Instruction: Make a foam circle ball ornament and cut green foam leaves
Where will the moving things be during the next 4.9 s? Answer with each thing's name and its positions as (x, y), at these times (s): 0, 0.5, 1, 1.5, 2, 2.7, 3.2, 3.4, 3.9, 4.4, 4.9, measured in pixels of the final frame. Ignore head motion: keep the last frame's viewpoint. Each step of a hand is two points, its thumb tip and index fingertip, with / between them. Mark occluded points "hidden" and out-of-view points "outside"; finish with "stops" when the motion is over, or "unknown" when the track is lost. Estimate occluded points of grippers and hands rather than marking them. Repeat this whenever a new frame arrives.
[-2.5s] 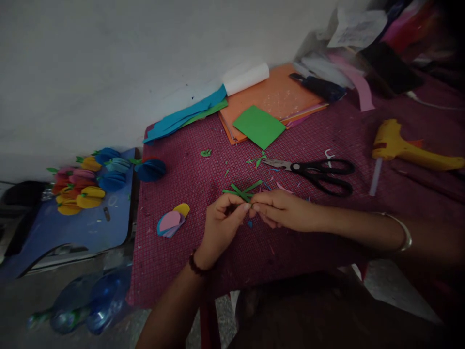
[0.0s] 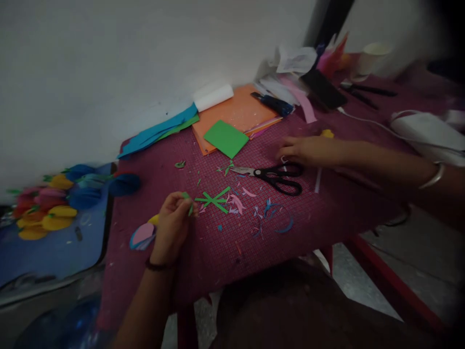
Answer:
green foam strip: (187, 199) (198, 203) (198, 204) (198, 207) (189, 209) (200, 212) (195, 210) stops
thin pale pink foam strip: hidden hidden (287, 140) (204, 182) (203, 177) (206, 193) (200, 202) stops
left hand: (193, 201)/(185, 199) (201, 203)/(196, 204) (202, 206)/(193, 204) (201, 208)/(193, 209) (190, 207)/(186, 208) (204, 208)/(202, 210) (197, 207)/(196, 202) (197, 206)/(196, 202) (195, 204)/(198, 203) (195, 202)/(199, 203) (196, 203)/(195, 206)

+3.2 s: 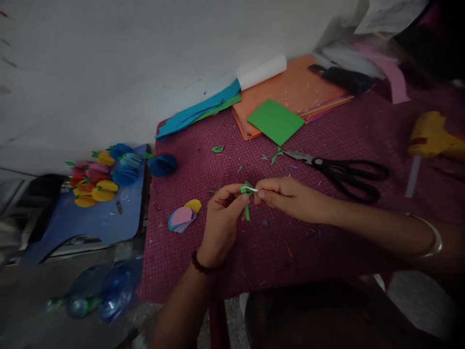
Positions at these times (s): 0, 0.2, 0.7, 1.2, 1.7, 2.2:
green foam strip: (246, 198) (246, 198) (245, 201) (246, 200) (245, 202) (242, 208)
left hand: (250, 195)/(247, 189) (250, 194)/(247, 189) (247, 191)/(249, 190) (246, 189)/(249, 191) (248, 190)/(245, 193) (240, 191)/(242, 199)
right hand: (256, 194)/(258, 205) (256, 194)/(258, 206) (256, 195)/(237, 178) (255, 193)/(239, 186) (255, 192)/(239, 190) (262, 197)/(240, 198)

